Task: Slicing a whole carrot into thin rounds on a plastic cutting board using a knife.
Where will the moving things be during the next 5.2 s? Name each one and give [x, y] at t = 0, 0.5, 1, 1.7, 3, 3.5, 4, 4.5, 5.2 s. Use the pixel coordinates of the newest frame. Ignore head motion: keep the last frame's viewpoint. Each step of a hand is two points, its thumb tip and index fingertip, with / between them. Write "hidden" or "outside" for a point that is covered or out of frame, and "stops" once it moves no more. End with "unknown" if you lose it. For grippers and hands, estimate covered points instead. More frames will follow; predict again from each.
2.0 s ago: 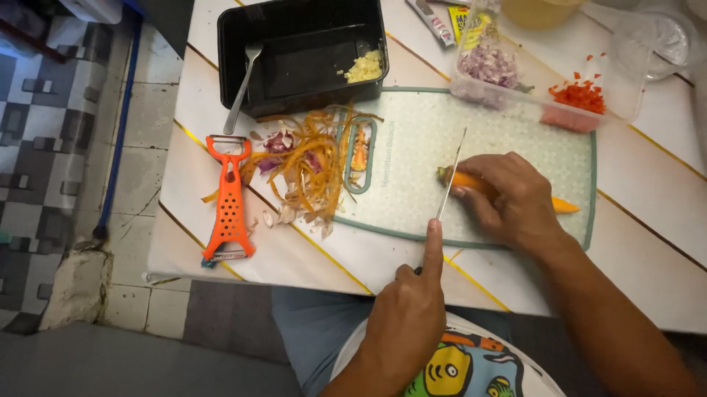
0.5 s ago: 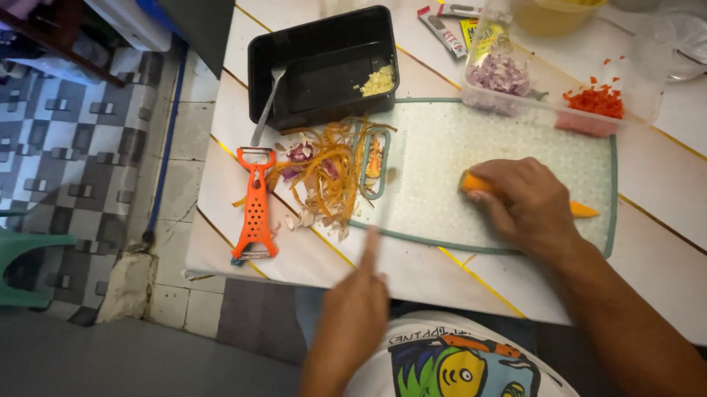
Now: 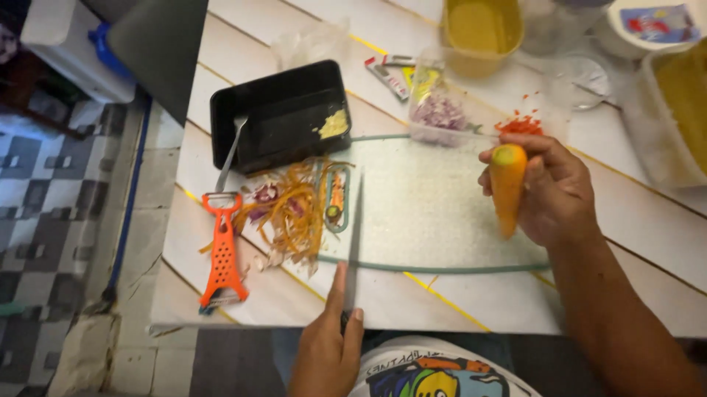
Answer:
kitchen knife with black handle: [355, 249] [331, 257] [352, 240] [449, 238] [441, 241] [411, 240] [433, 249] [431, 253] [420, 252]
peeled carrot: [507, 189] [489, 201] [472, 207] [464, 207] [462, 226] [459, 228] [455, 228] [458, 234] [460, 235]
left hand: [357, 306]/[342, 260] [336, 306]/[320, 261] [355, 299]/[339, 261] [422, 305]/[399, 252] [415, 307]/[392, 256] [394, 302]/[377, 254] [413, 312]/[393, 262] [411, 315]/[392, 267] [403, 315]/[384, 266]
right hand: [535, 165]/[507, 144] [515, 161]/[481, 147] [493, 170]/[457, 156] [480, 180]/[453, 154] [493, 210]/[440, 200] [498, 178]/[433, 185] [496, 190]/[430, 186] [490, 196]/[430, 196] [468, 191]/[433, 198]

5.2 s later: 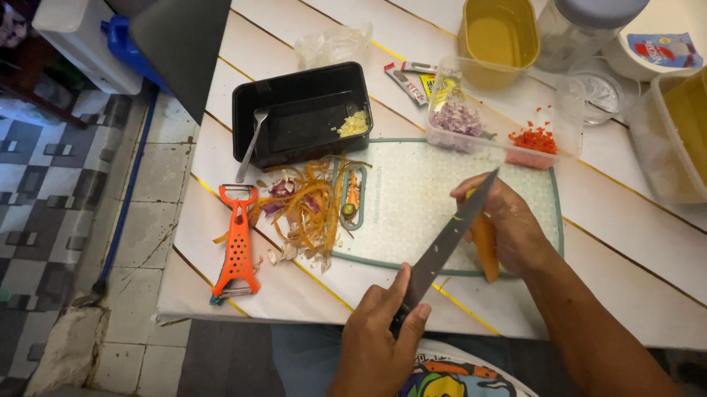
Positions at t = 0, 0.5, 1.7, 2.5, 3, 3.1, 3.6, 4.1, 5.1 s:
kitchen knife with black handle: [442, 249] [388, 241] [325, 242] [400, 253] [433, 259] [442, 257] [434, 249] [429, 244] [443, 257]
peeled carrot: [483, 234] [489, 245] [496, 253] [477, 245] [464, 250] [463, 250] [460, 251] [455, 255] [470, 253]
left hand: [423, 309]/[405, 262] [379, 292]/[366, 255] [320, 302]/[320, 281] [395, 308]/[376, 273] [420, 317]/[398, 277] [425, 313]/[407, 275] [417, 303]/[402, 265] [415, 295]/[400, 260] [423, 311]/[408, 273]
right hand: [494, 191]/[455, 198] [504, 169]/[460, 197] [505, 178]/[461, 210] [486, 164]/[445, 190] [468, 170]/[432, 198] [465, 170]/[429, 198] [460, 173]/[425, 203] [452, 182]/[419, 210] [475, 174]/[439, 206]

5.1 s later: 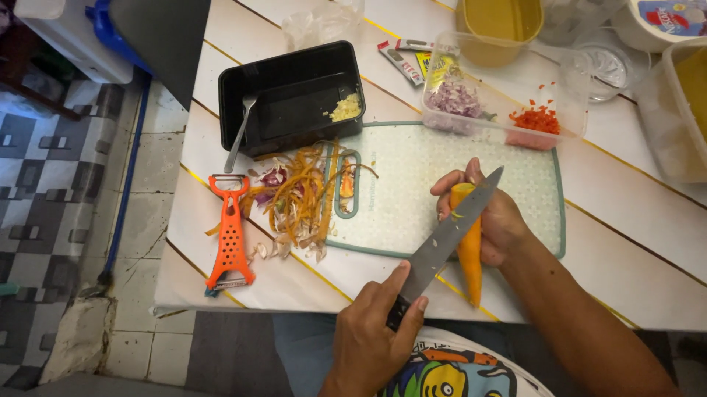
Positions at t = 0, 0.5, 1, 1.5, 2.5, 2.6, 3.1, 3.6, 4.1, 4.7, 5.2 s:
kitchen knife with black handle: [441, 247] [439, 239] [428, 242] [444, 250] [359, 225] [353, 222] [353, 214] [350, 213] [346, 210] [347, 213] [342, 230]
peeled carrot: [470, 241] [470, 239] [476, 231] [475, 234] [471, 199] [462, 211] [464, 208] [459, 209] [453, 202] [463, 196] [463, 196]
left hand: [420, 302]/[404, 264] [423, 293]/[404, 255] [419, 299]/[404, 264] [424, 311]/[411, 271] [363, 273]/[338, 239] [354, 267]/[335, 234] [352, 259]/[337, 225] [348, 260]/[335, 226] [344, 252]/[325, 225] [345, 261]/[327, 239] [508, 343]/[515, 352]
right hand: [474, 159]/[437, 193] [472, 156]/[437, 190] [500, 164]/[471, 189] [500, 156]/[453, 193] [507, 156]/[499, 148] [496, 159]/[488, 154] [493, 171]/[497, 166] [459, 205]/[469, 178] [457, 214]/[464, 188] [460, 207]/[477, 181] [463, 212]/[478, 187]

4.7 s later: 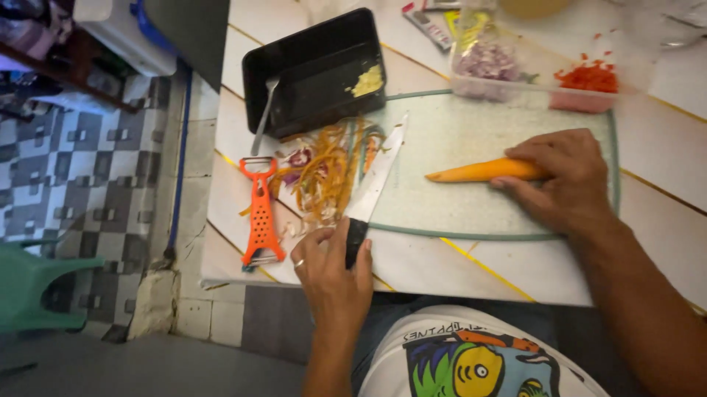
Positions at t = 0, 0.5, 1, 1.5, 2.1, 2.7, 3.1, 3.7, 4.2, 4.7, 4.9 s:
kitchen knife with black handle: [370, 193] [365, 210] [365, 210] [365, 210] [373, 190] [362, 187] [366, 231] [367, 218] [402, 231] [446, 207] [449, 208]
left hand: [366, 242]/[347, 220] [537, 329]/[543, 339] unknown
right hand: [491, 183]/[511, 153] [494, 188]/[511, 160] [500, 188]/[516, 160] [498, 186]/[515, 160] [497, 180]/[518, 146] [537, 151]/[540, 127] [541, 152]/[540, 133] [531, 151]/[536, 137] [494, 183]/[505, 142] [513, 182]/[524, 147] [508, 185]/[518, 148]

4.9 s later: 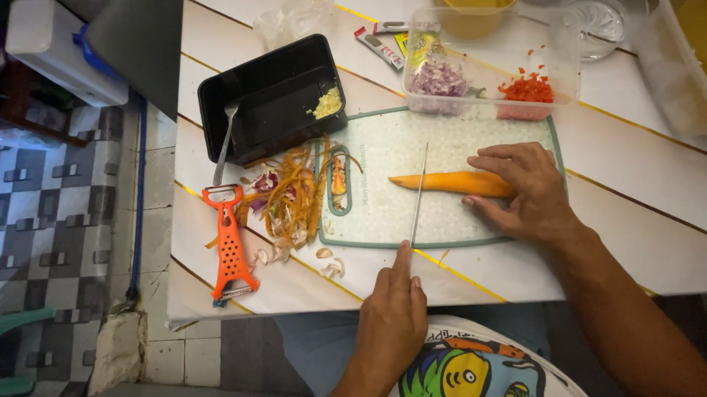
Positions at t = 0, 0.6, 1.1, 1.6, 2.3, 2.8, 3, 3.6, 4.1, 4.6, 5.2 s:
kitchen knife with black handle: [415, 223] [417, 217] [416, 215] [416, 216] [414, 216] [415, 216] [415, 215] [417, 210] [417, 206] [419, 215] [419, 223]
peeled carrot: [456, 182] [456, 182] [456, 182] [456, 182] [455, 180] [453, 181] [453, 181] [454, 179] [453, 180] [456, 188] [473, 190]
left hand: [416, 283]/[407, 244] [420, 280]/[407, 238] [418, 277]/[408, 234] [415, 277]/[407, 234] [415, 277]/[405, 233] [415, 278]/[406, 232] [413, 278]/[406, 227] [411, 280]/[406, 221] [413, 267]/[405, 212] [417, 279]/[408, 221] [416, 267]/[408, 218]
right hand: [467, 196]/[472, 162] [508, 159]/[514, 136] [535, 130]/[530, 119] [457, 187]/[454, 159] [444, 181]/[426, 179] [436, 186]/[428, 177] [437, 183]/[428, 176] [436, 183]/[428, 172] [436, 184]/[434, 173] [438, 187]/[433, 177] [442, 190]/[438, 178]

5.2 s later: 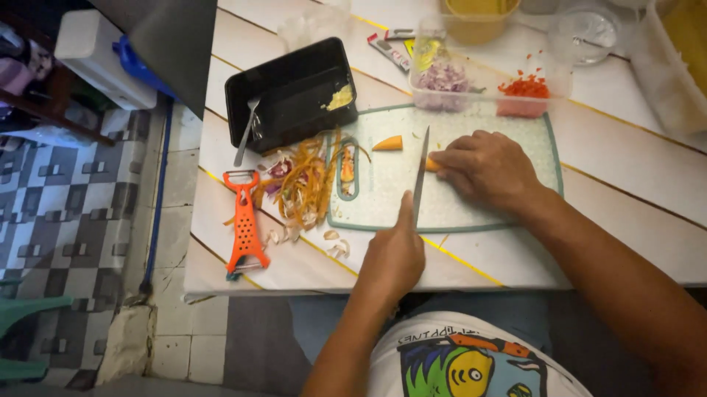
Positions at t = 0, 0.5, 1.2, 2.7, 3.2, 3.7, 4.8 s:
kitchen knife with black handle: [416, 198] [406, 204] [365, 234] [345, 237] [322, 243] [298, 261] [301, 260]
left hand: [412, 236]/[406, 194] [407, 242]/[397, 211] [366, 287]/[362, 256] [353, 281]/[348, 259] [330, 290]/[329, 271] [313, 301]/[308, 282] [317, 302]/[306, 281]
right hand: [438, 171]/[435, 160] [471, 186]/[470, 154] [416, 140]/[415, 145] [450, 157]/[444, 152] [412, 182]/[414, 182] [344, 204]/[338, 206] [335, 219]/[327, 185]

